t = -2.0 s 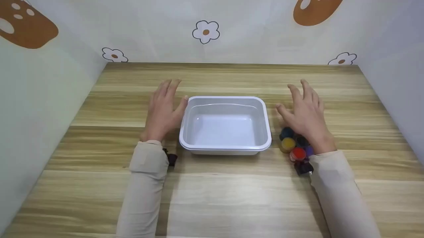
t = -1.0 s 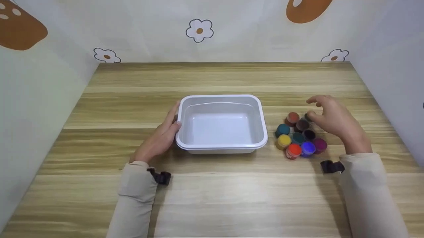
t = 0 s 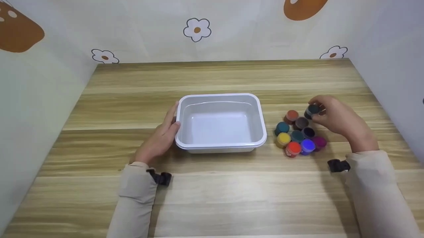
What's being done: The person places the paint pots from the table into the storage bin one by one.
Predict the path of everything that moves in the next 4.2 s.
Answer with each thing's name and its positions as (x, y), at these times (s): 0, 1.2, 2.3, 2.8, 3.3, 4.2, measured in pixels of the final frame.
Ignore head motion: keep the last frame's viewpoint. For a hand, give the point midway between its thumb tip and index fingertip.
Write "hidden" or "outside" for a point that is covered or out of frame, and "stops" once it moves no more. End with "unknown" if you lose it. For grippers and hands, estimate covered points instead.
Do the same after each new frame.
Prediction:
dark green paint pot: (312, 111) (214, 96) (193, 108) (195, 120) stops
left hand: (176, 114) (175, 113) (175, 112) (176, 114) (176, 114) (176, 127)
right hand: (308, 113) (211, 98) (190, 111) (193, 120) (190, 120) (210, 90)

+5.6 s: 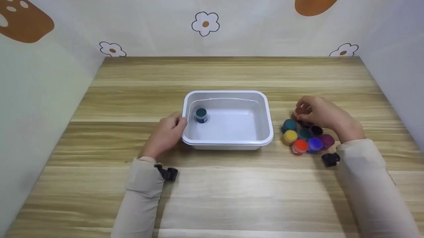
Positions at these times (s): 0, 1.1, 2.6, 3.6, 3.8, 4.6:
rust orange paint pot: (298, 114) (234, 96) (212, 107) (214, 115) stops
right hand: (294, 116) (231, 100) (209, 110) (210, 116) (210, 116) (236, 89)

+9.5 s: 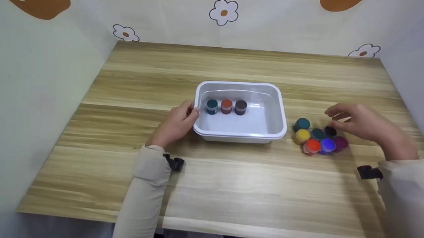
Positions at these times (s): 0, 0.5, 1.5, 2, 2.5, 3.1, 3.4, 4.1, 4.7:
black paint pot: (330, 132) (330, 132) (305, 98) (263, 97) (255, 107) stops
right hand: (325, 122) (324, 134) (302, 101) (261, 100) (253, 108) (252, 107) (254, 103) (308, 110) (303, 123)

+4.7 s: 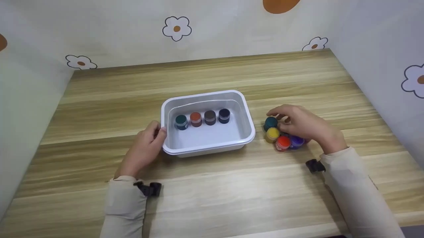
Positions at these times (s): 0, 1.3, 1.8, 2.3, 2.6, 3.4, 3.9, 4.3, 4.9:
teal paint pot: (270, 124) (263, 101) (211, 117) (187, 128) (184, 132) stops
right hand: (272, 122) (258, 104) (206, 120) (182, 132) (180, 134) (178, 134) (197, 126) (245, 111) (277, 129)

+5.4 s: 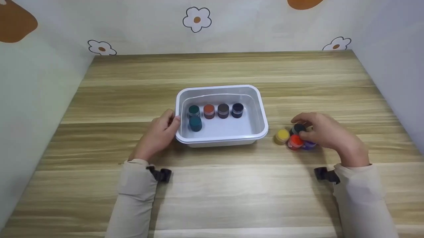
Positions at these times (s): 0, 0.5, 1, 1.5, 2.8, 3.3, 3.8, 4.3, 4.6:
dark green paint pot: (298, 130) (297, 129) (297, 127) (284, 110) (210, 121) stops
right hand: (293, 132) (293, 132) (293, 128) (278, 111) (206, 123) (204, 122) (207, 119) (236, 112) (266, 112)

